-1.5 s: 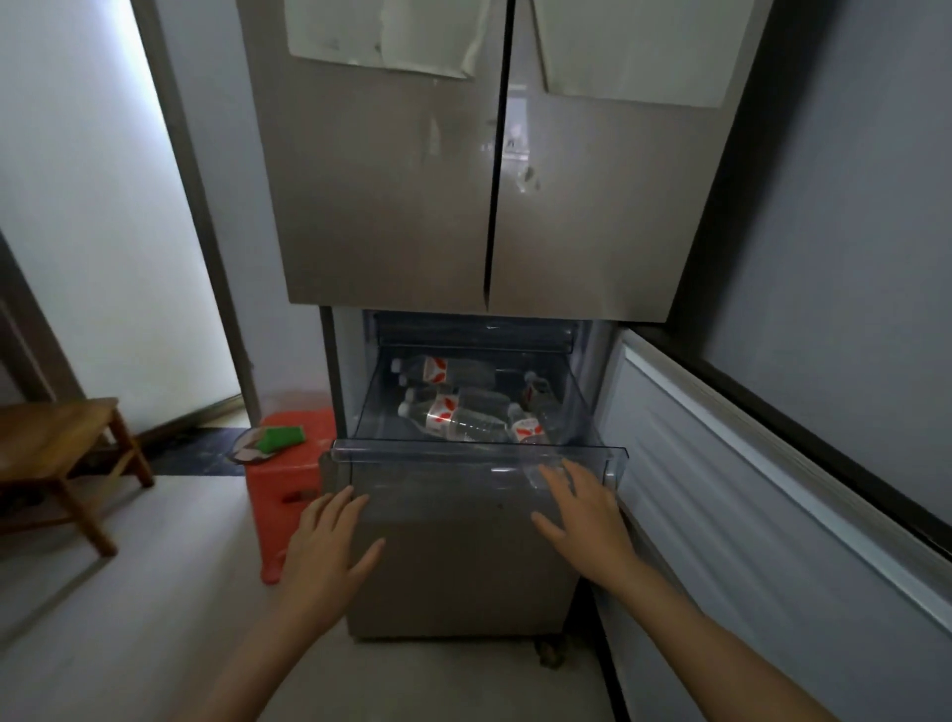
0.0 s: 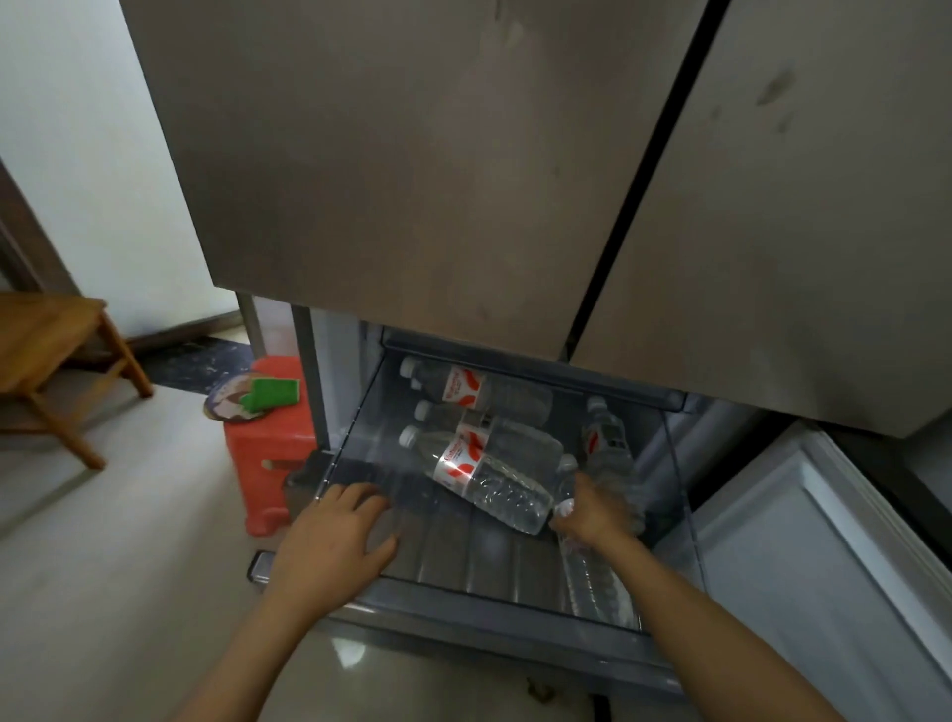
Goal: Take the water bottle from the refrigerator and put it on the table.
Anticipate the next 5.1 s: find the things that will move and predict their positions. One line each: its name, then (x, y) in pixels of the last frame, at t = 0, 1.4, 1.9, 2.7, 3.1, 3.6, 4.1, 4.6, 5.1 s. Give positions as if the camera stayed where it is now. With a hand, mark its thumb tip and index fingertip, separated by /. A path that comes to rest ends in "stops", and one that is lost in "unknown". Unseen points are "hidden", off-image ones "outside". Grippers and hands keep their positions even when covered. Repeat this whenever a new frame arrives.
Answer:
clear water bottle with red and white label: (589, 548) (635, 551) (626, 551) (208, 502) outside hidden hidden hidden hidden
clear water bottle with red and white label: (479, 478) hidden (437, 456) outside hidden hidden hidden hidden hidden
right hand: (544, 525)/(572, 474) (608, 550)/(651, 491) (599, 559)/(633, 483) (196, 541)/(196, 361) outside unknown

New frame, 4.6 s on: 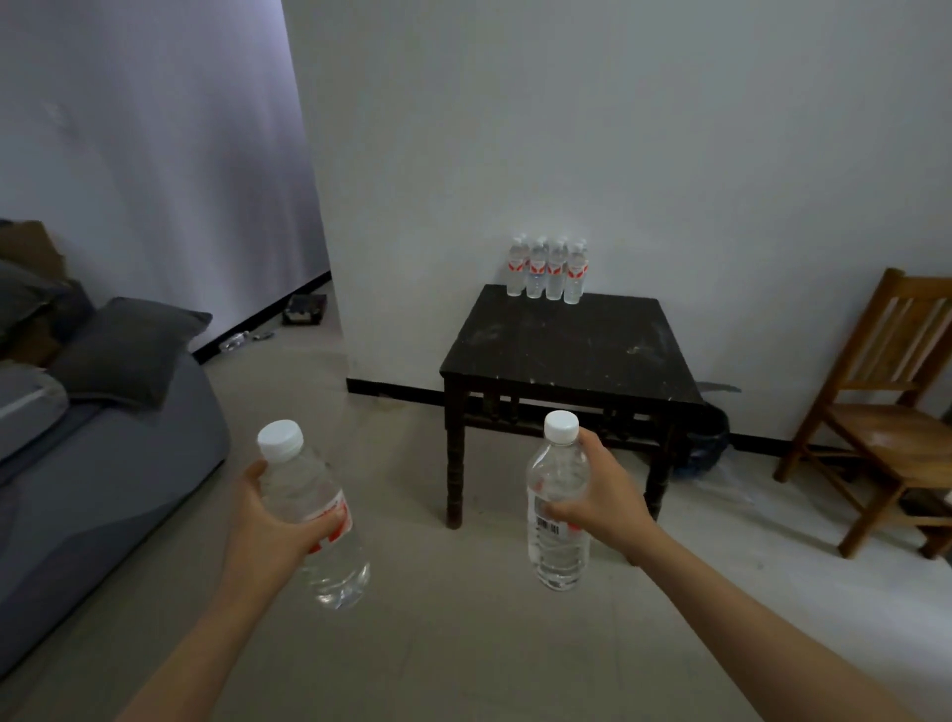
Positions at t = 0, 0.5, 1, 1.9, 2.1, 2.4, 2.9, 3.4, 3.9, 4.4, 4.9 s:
clear water bottle with red and white label: (558, 503) (456, 396) (391, 339) (418, 285) (424, 280) (430, 271) (478, 289) (519, 288) (532, 283) stops
clear water bottle with red and white label: (312, 517) (281, 391) (259, 320) (333, 270) (344, 267) (360, 254) (436, 266) (490, 274) (513, 279) stops
left hand: (351, 512)/(293, 463) (305, 378)/(263, 354) (274, 313)/(248, 285) (342, 264)/(326, 245) (353, 261)/(340, 246) (366, 246)/(359, 236) (439, 259)/(438, 247) (495, 269)/(493, 257) (516, 275)/(517, 266) stops
right hand: (535, 503)/(557, 429) (437, 395)/(457, 346) (375, 334)/(404, 300) (408, 278)/(429, 261) (416, 272)/(435, 258) (422, 266)/(441, 252) (470, 282)/(494, 270) (511, 282)/(534, 272) (523, 277)/(546, 270) (522, 268)/(541, 262) (521, 275)/(549, 265)

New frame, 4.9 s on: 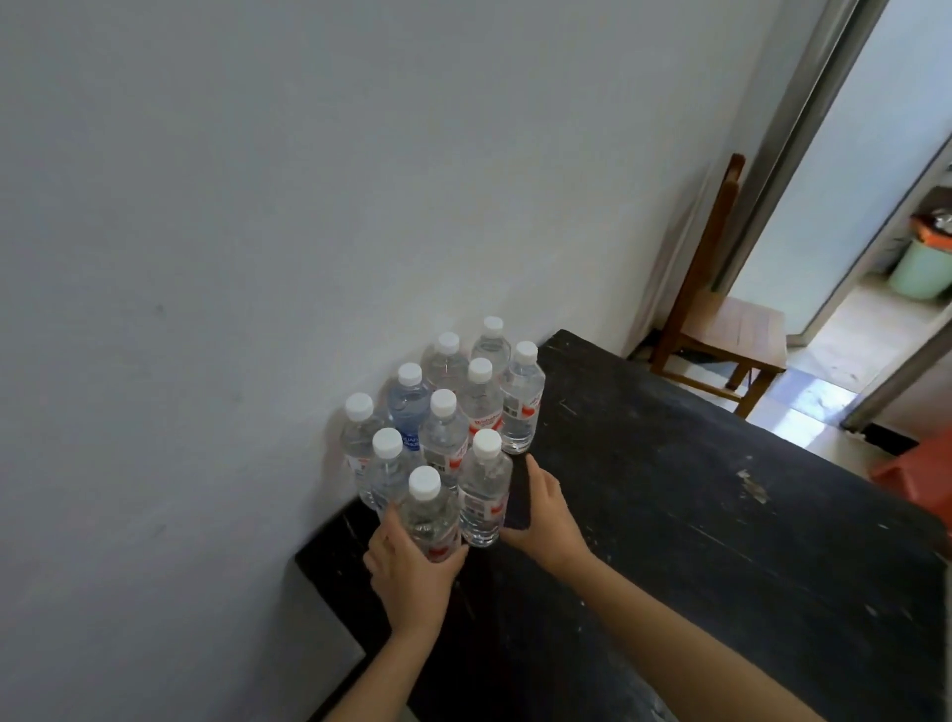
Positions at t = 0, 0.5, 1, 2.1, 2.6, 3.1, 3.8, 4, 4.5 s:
left hand: (473, 551)/(398, 501) (431, 603)/(403, 545) outside unknown
right hand: (490, 527)/(529, 445) (655, 688)/(696, 610) outside unknown

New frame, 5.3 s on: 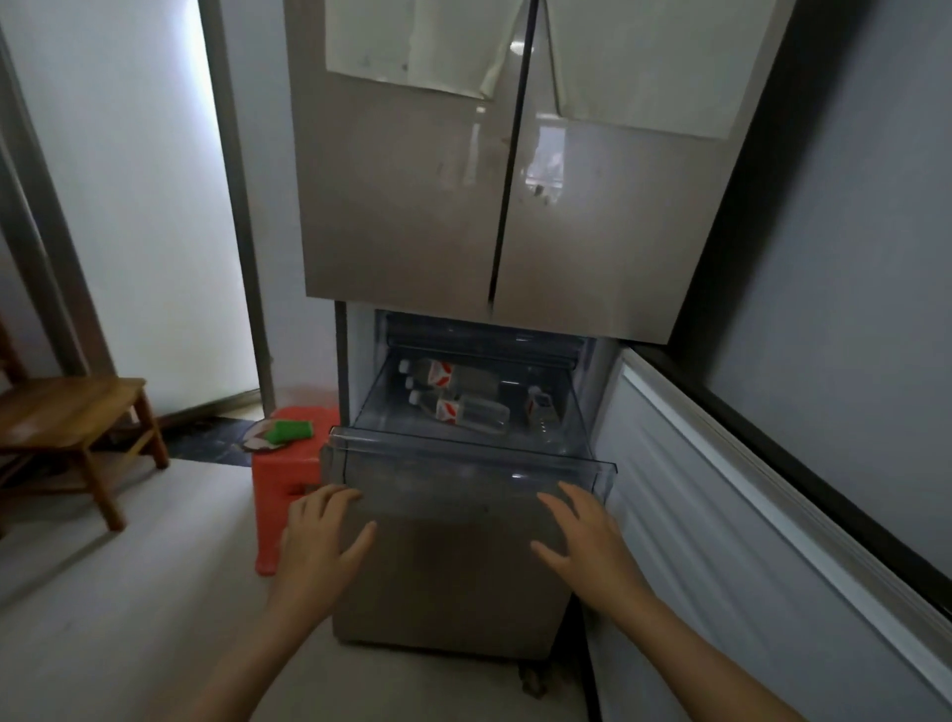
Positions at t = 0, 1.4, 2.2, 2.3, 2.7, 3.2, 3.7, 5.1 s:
clear water bottle with red and white label: (543, 415) (543, 421) (538, 467) (537, 465) (537, 462) (528, 444) (512, 419) (412, 400)
clear water bottle with red and white label: (461, 411) (461, 411) (460, 411) (460, 412) (453, 423) (439, 408) (428, 409) (260, 447)
left hand: (367, 524)/(357, 495) (417, 393)/(409, 405) (438, 415)/(436, 387) (440, 417)/(433, 387) (446, 432)/(433, 415) (434, 398)/(417, 386) (444, 403)/(432, 373) (273, 450)/(218, 406)
right hand: (530, 531)/(538, 476) (527, 405)/(535, 384) (522, 468)/(535, 428) (523, 468)/(534, 432) (529, 466)/(532, 438) (521, 453)/(526, 412) (509, 437)/(517, 389) (401, 420)/(403, 357)

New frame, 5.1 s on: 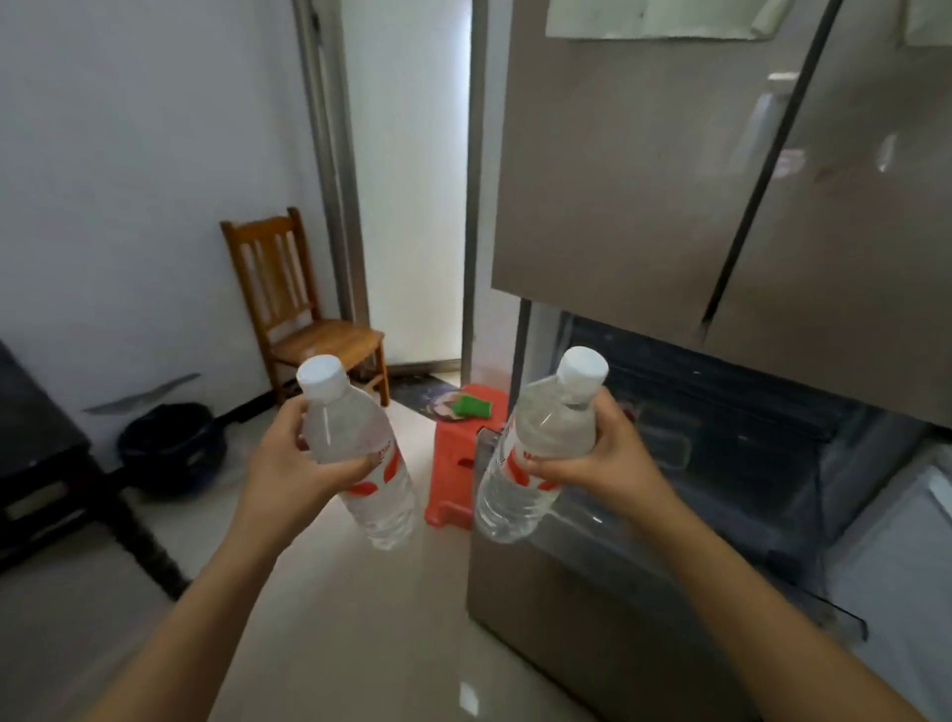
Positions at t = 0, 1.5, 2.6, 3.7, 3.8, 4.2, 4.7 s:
clear water bottle with red and white label: (535, 448) hidden hidden outside outside outside outside
clear water bottle with red and white label: (360, 454) hidden hidden outside outside outside outside

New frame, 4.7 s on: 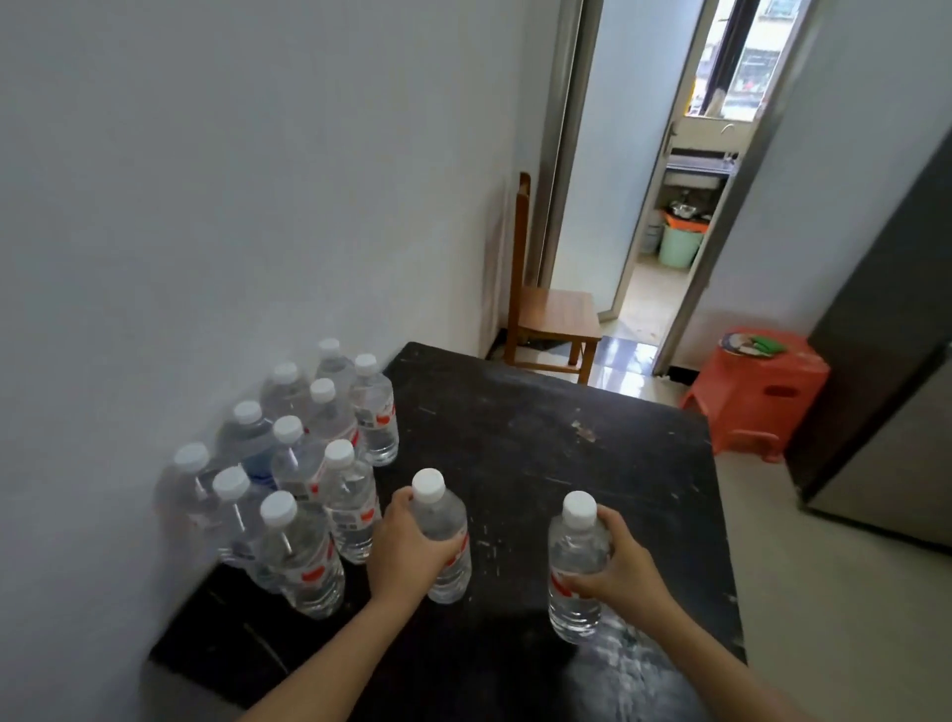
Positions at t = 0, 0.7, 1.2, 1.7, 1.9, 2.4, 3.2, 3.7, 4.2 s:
clear water bottle with red and white label: (577, 569) (467, 424) (420, 414) (412, 421) (411, 421) (411, 421) hidden hidden hidden
clear water bottle with red and white label: (440, 537) (406, 435) (388, 433) (388, 437) (391, 441) (364, 446) hidden hidden hidden
left hand: (471, 528)/(425, 494) (418, 431)/(387, 415) (372, 408)/(376, 410) (382, 415)/(371, 417) (394, 418)/(378, 409) (501, 458)/(499, 418) outside unknown
right hand: (557, 584)/(581, 510) (453, 434)/(463, 392) (418, 425)/(408, 386) (422, 432)/(401, 387) (434, 435)/(437, 379) (589, 546)/(602, 486) unknown

